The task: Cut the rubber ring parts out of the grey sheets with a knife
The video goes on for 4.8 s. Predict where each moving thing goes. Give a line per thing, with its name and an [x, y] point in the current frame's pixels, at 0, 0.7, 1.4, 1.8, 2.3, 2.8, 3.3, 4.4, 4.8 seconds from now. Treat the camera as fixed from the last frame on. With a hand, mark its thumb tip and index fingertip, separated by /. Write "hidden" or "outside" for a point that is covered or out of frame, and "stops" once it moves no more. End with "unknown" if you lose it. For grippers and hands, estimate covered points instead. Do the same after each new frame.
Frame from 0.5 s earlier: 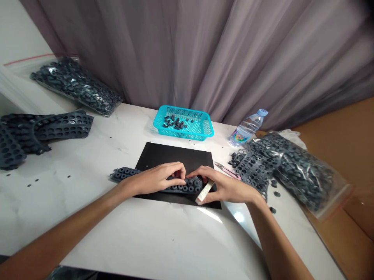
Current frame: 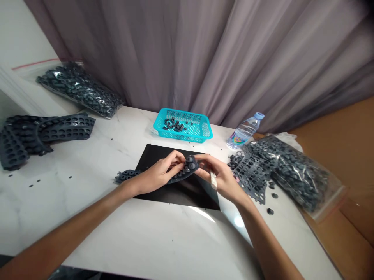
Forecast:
grey rubber sheet of rings: [167, 180] [166, 182] [184, 199] [176, 192] [179, 202] [180, 204] [180, 206] [180, 176] [180, 178]
white craft knife: [213, 180] [202, 179] [209, 150] [189, 173] [190, 194] [226, 160] [217, 167] [199, 179] [192, 174]
left hand: [185, 165]/[187, 165] [187, 171]/[182, 164] [187, 146]/[184, 147] [177, 155]/[172, 146] [185, 178]/[185, 168] [190, 165]/[191, 163] [190, 162]/[191, 163] [182, 137]/[182, 137] [183, 159]/[182, 151]
right hand: [195, 170]/[192, 160] [189, 167]/[196, 168] [206, 149]/[199, 147] [182, 188]/[191, 184] [190, 204]/[196, 207] [220, 148]/[208, 162] [197, 162]/[198, 164] [196, 165]/[192, 167] [191, 172]/[190, 172]

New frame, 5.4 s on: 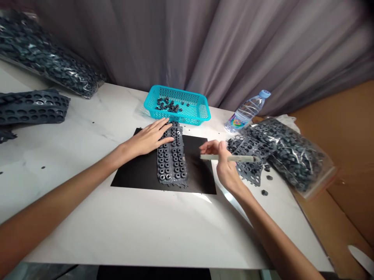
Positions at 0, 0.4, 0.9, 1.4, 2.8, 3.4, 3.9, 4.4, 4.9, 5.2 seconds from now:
white craft knife: [228, 158] [226, 182] [220, 194] [218, 193] [218, 197] [224, 188] [223, 188] [222, 189] [221, 187] [219, 193]
left hand: [173, 139]/[173, 123] [184, 181]/[186, 176] [183, 181]/[183, 180] [183, 182]/[183, 180] [179, 158]/[177, 161] [183, 166]/[187, 168] [183, 165]/[187, 169] [182, 160]/[187, 165] [181, 86]/[179, 96] [184, 160]/[184, 160]
right hand: [221, 141]/[201, 150] [196, 174]/[199, 177] [191, 181]/[192, 185] [191, 182]/[191, 184] [190, 183]/[191, 186] [196, 174]/[197, 177] [196, 174]/[197, 177] [195, 175]/[196, 178] [196, 171]/[197, 177] [192, 181]/[191, 182]

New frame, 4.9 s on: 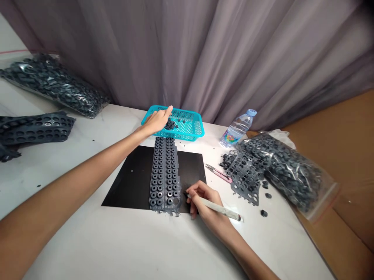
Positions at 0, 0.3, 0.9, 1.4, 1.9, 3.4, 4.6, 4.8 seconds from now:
white craft knife: [214, 207] [212, 214] [207, 216] [206, 218] [206, 221] [215, 209] [212, 211] [212, 211]
left hand: [175, 108]/[174, 116] [176, 178]/[176, 177] [168, 205]/[171, 202] [169, 205]/[173, 202] [168, 205]/[172, 206] [168, 189]/[177, 192] [175, 202]/[176, 202] [175, 203]/[176, 203]
right hand: [189, 189]/[190, 195] [186, 200]/[185, 201] [180, 208]/[179, 207] [181, 208]/[180, 209] [180, 207]/[179, 211] [187, 193]/[188, 196] [186, 203]/[184, 204] [186, 203]/[184, 204]

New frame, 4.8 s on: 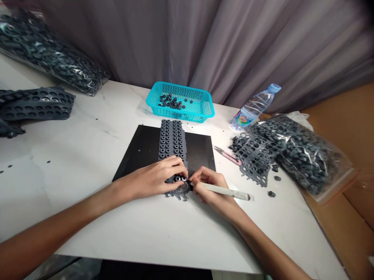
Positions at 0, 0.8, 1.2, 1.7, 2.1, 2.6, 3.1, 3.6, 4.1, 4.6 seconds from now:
white craft knife: [221, 190] [221, 196] [221, 196] [222, 197] [222, 197] [225, 190] stops
small dark rubber ring: hidden hidden hidden hidden hidden [181, 165] [171, 163] [174, 168] [170, 162] [171, 161]
left hand: [184, 181]/[185, 182] [185, 168]/[189, 174] [186, 181]/[187, 184] [182, 181]/[184, 186] [183, 158]/[181, 160] [182, 160]/[186, 161] [178, 155]/[181, 163] [175, 162]/[191, 165] [178, 157]/[191, 163] [177, 155]/[191, 165]

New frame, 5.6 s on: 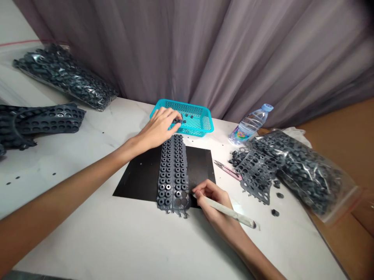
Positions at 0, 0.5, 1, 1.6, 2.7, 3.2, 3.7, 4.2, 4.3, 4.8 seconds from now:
grey rubber sheet of rings: [174, 171] [175, 167] [174, 168] [174, 168] [176, 178] [176, 178] [176, 178] [176, 178] [176, 178] [178, 173]
white craft knife: [225, 210] [216, 210] [216, 211] [216, 220] [228, 211] [237, 204] [236, 203] [232, 205] [234, 203] [231, 209]
small dark rubber ring: hidden hidden hidden hidden [174, 177] [179, 192] [182, 195] [181, 115] hidden hidden
left hand: [181, 127]/[183, 124] [175, 196]/[182, 195] [176, 196]/[182, 196] [177, 196]/[179, 198] [175, 173]/[181, 173] [181, 187]/[187, 190] [183, 193]/[190, 193] [186, 121]/[185, 115] [187, 124]/[187, 118] [190, 200]/[192, 200]
right hand: [196, 194]/[197, 196] [188, 198]/[187, 200] [188, 199]/[187, 201] [187, 199]/[187, 206] [195, 190]/[196, 196] [206, 183]/[205, 189] [204, 183]/[204, 188] [203, 186]/[203, 190] [203, 188]/[204, 191] [201, 200]/[200, 199]

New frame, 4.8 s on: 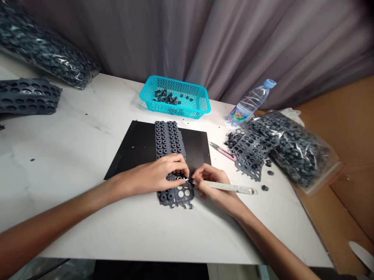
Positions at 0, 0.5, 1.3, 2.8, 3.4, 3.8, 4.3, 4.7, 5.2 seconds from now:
grey rubber sheet of rings: [171, 154] [172, 154] [172, 155] [175, 157] [175, 157] [175, 157] [176, 165] [174, 165] [175, 155]
white craft knife: [225, 187] [224, 189] [225, 189] [236, 176] [235, 176] [231, 177] [231, 185] [231, 181] [230, 181]
small dark rubber ring: hidden hidden hidden [187, 170] [189, 173] [179, 103] hidden hidden hidden
left hand: [185, 181]/[187, 181] [185, 181]/[187, 180] [186, 180]/[189, 179] [188, 165]/[196, 168] [191, 166]/[199, 171] [181, 100]/[185, 103] [181, 148]/[180, 132] [174, 126]/[172, 120] [181, 118]/[181, 119]
right hand: [196, 180]/[195, 180] [195, 180]/[194, 180] [196, 181]/[195, 184] [208, 162]/[207, 163] [207, 161]/[206, 163] [206, 163]/[204, 164] [201, 173]/[201, 175] [202, 166]/[201, 169] [202, 166]/[201, 169]

